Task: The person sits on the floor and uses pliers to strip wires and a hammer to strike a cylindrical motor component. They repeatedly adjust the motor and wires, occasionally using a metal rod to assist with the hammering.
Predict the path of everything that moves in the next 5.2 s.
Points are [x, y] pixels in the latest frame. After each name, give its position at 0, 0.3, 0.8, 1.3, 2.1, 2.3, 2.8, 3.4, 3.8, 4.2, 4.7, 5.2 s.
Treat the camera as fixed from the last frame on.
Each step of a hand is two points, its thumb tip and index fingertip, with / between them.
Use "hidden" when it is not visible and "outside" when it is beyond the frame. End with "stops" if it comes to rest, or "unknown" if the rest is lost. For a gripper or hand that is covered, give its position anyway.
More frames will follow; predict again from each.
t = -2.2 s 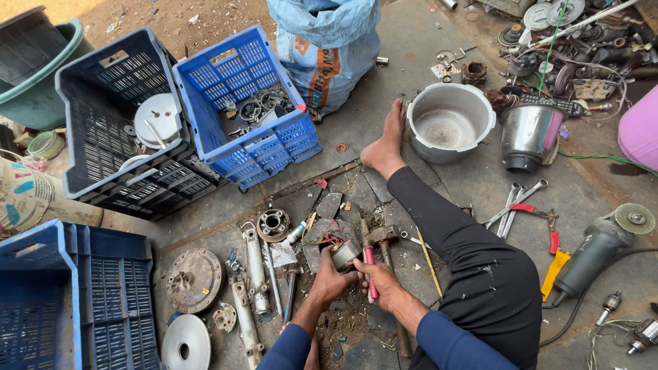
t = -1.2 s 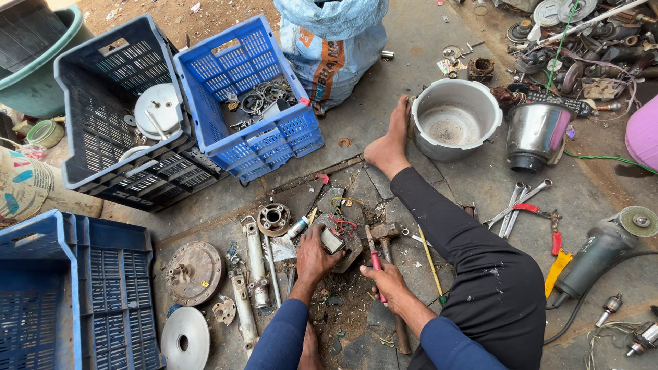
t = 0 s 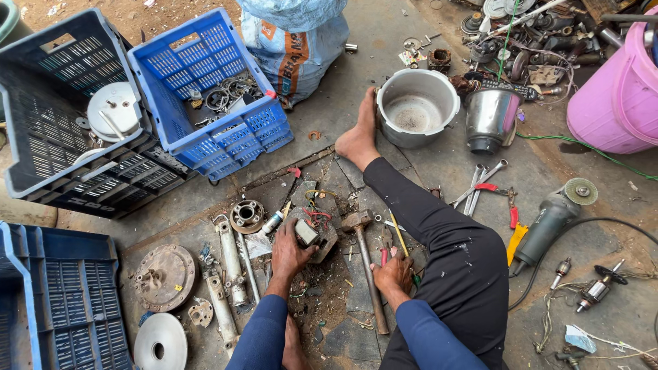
red-handled pliers: [386, 253] [385, 249] [394, 267] stops
hammer: [365, 253] [365, 253] [365, 253] [365, 253] [359, 250] [357, 253] [361, 275] [368, 307] [358, 320] [357, 315] [364, 308] [362, 308]
metal rod chisel: [267, 283] [267, 283] [267, 283] [266, 273] [275, 233] [283, 238] [286, 242] [278, 236] [276, 231] [276, 229] [276, 221] [287, 219]
left hand: [318, 251]/[294, 220] [289, 243]/[266, 232] [254, 286]/[244, 285] [266, 280]/[261, 277] [280, 224]/[271, 220] [286, 228]/[275, 225] [295, 232]/[282, 224] [293, 227]/[281, 225] [291, 224]/[279, 222] [290, 222]/[279, 219] [293, 216]/[282, 212] [300, 218]/[290, 210]
right hand: [373, 267]/[399, 255] [378, 267]/[398, 253] [369, 262]/[381, 252] [364, 272]/[377, 261] [352, 257]/[353, 263] [349, 259]/[351, 264] [353, 274]/[351, 274] [362, 313]/[362, 317] [359, 336]/[361, 344] [359, 331]/[361, 340] [365, 323]/[365, 331] [362, 325]/[362, 331]

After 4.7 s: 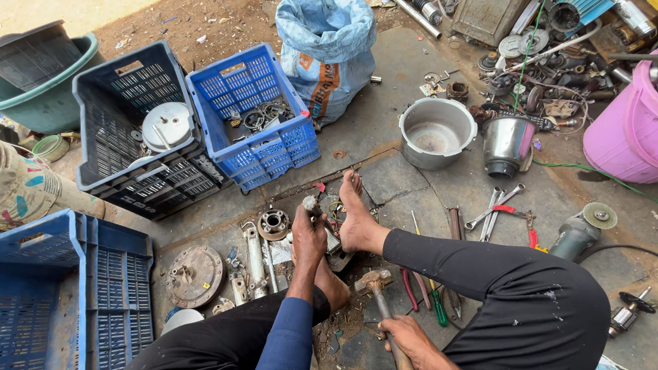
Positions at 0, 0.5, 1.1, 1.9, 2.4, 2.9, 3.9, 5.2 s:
hammer: [383, 308] [382, 309] [387, 303] [395, 244] [394, 237] [411, 242] [406, 214] [415, 234]
metal rod chisel: [313, 212] [322, 210] [327, 214] [337, 217] [338, 210] [338, 208] [345, 210] [339, 201]
left hand: [324, 214]/[315, 209] [331, 216]/[322, 207] [334, 221]/[326, 206] [340, 222]/[341, 207] [340, 220]/[342, 208] [340, 218]/[340, 206] [344, 219]/[347, 204] [346, 207]/[342, 202]
right hand: [384, 325]/[384, 333] [381, 326]/[381, 333] [388, 328]/[392, 333] [392, 256]/[391, 213] [394, 257]/[394, 216] [410, 263]/[412, 217] [402, 240]/[403, 198] [417, 249]/[415, 214]

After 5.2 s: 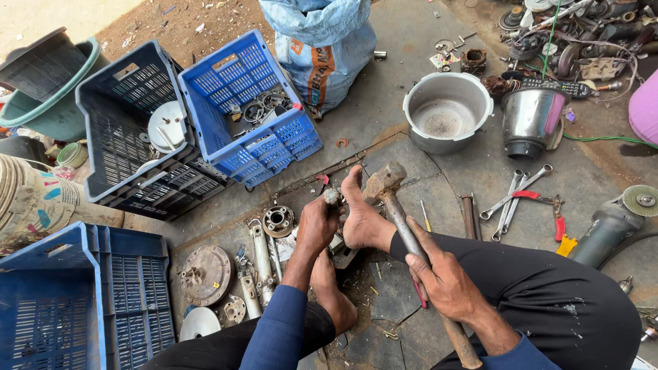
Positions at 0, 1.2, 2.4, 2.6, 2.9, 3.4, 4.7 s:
hammer: [409, 238] [385, 236] [410, 238] [408, 239] [418, 242] [419, 247] [399, 254]
metal rod chisel: [331, 203] [331, 203] [337, 214] [339, 216] [339, 215] [339, 211] [345, 214]
left hand: [339, 208]/[336, 203] [337, 213]/[336, 204] [346, 222]/[341, 213] [348, 222]/[340, 217] [347, 222]/[340, 214] [345, 221]/[340, 212] [353, 221]/[351, 212]
right hand: [409, 257]/[409, 216] [387, 250]/[384, 206] [408, 256]/[408, 216] [408, 258]/[407, 218] [415, 258]/[418, 220] [417, 266]/[419, 228] [405, 269]/[409, 223]

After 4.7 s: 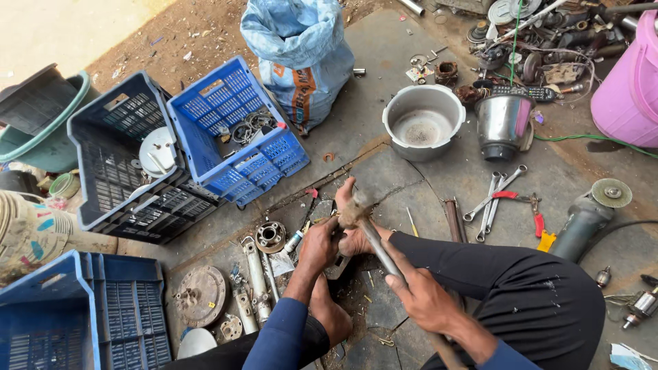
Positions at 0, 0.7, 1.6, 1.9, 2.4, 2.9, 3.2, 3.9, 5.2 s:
hammer: [387, 261] [399, 274] [400, 280] [400, 282] [407, 267] [392, 268] [395, 275] [401, 288] [400, 291]
metal rod chisel: [335, 228] [309, 222] [333, 227] [336, 229] [338, 237] [318, 251] [289, 222] [288, 262] [293, 263]
left hand: [343, 235]/[341, 226] [314, 226]/[310, 221] [335, 237]/[331, 227] [338, 239]/[332, 230] [340, 250]/[338, 233] [317, 256]/[316, 245] [300, 228]/[293, 225] [324, 258]/[304, 249] [324, 269]/[314, 240]
right hand: [393, 275]/[393, 231] [401, 296]/[397, 255] [401, 300]/[398, 263] [401, 302]/[398, 265] [409, 293]/[407, 249] [397, 294]/[391, 246] [396, 296]/[392, 255] [404, 311]/[401, 274] [401, 308]/[399, 275]

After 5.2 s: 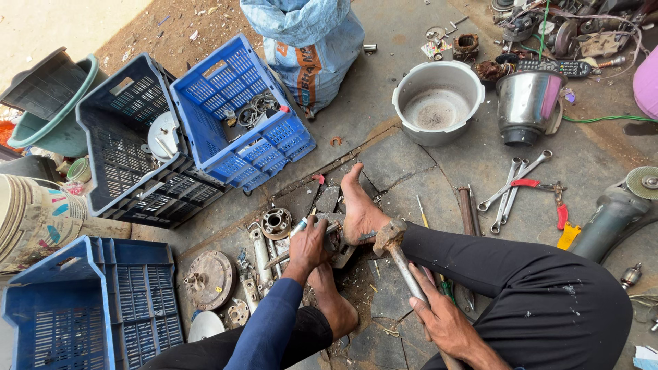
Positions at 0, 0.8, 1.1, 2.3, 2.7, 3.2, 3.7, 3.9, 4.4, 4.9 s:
hammer: [409, 280] [408, 279] [407, 283] [406, 286] [405, 288] [396, 294] [391, 301] [387, 288] [395, 284] [406, 302]
metal rod chisel: [301, 246] [297, 243] [308, 226] [315, 274] [327, 290] [332, 305] [306, 314] [288, 271] [273, 260] [325, 281]
left hand: [332, 252]/[322, 223] [337, 251]/[312, 232] [330, 224]/[311, 221] [331, 231]/[323, 227] [333, 238]/[330, 232] [332, 250]/[337, 237] [337, 246]/[335, 234] [327, 226]/[323, 218] [326, 225]/[316, 218] [349, 257]/[330, 251]
right hand: [409, 298]/[408, 262] [408, 297]/[406, 263] [407, 300]/[405, 262] [405, 301]/[403, 267] [404, 301]/[403, 267] [403, 319]/[401, 277] [398, 313]/[389, 268] [399, 309]/[392, 261] [398, 298]/[392, 257] [405, 317]/[408, 296]

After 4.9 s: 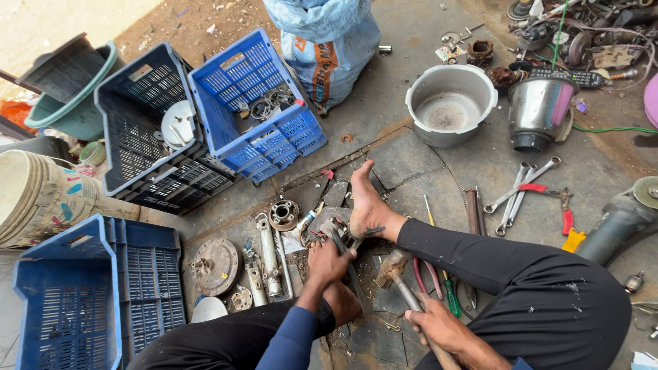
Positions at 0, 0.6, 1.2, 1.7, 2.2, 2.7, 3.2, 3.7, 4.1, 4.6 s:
hammer: [410, 300] [426, 292] [409, 296] stops
metal rod chisel: [347, 262] [374, 301] stops
motor stator with wires: [329, 234] [332, 234] [329, 231] [320, 228] [309, 213] [320, 254] [323, 250] [324, 256] [322, 262] [312, 276]
taped wire coil: hidden hidden hidden hidden [378, 189] [361, 215] [364, 215] [353, 216] [355, 222] [391, 198]
left hand: [356, 253]/[337, 247] [363, 254]/[348, 244] [337, 243]/[321, 214] [326, 253]/[323, 207] [325, 241]/[306, 186] [335, 288]/[340, 211] [344, 289]/[351, 218] [345, 223]/[356, 222] [341, 229]/[353, 219] [349, 254]/[352, 262]
right hand: [409, 314]/[412, 295] [414, 302]/[418, 295] [398, 298]/[407, 276] [341, 230]/[342, 207] [393, 200]/[393, 175] [373, 215]/[367, 189] [367, 217]/[371, 186] [366, 217]/[363, 195] [369, 222]/[364, 195] [402, 190]/[397, 176]

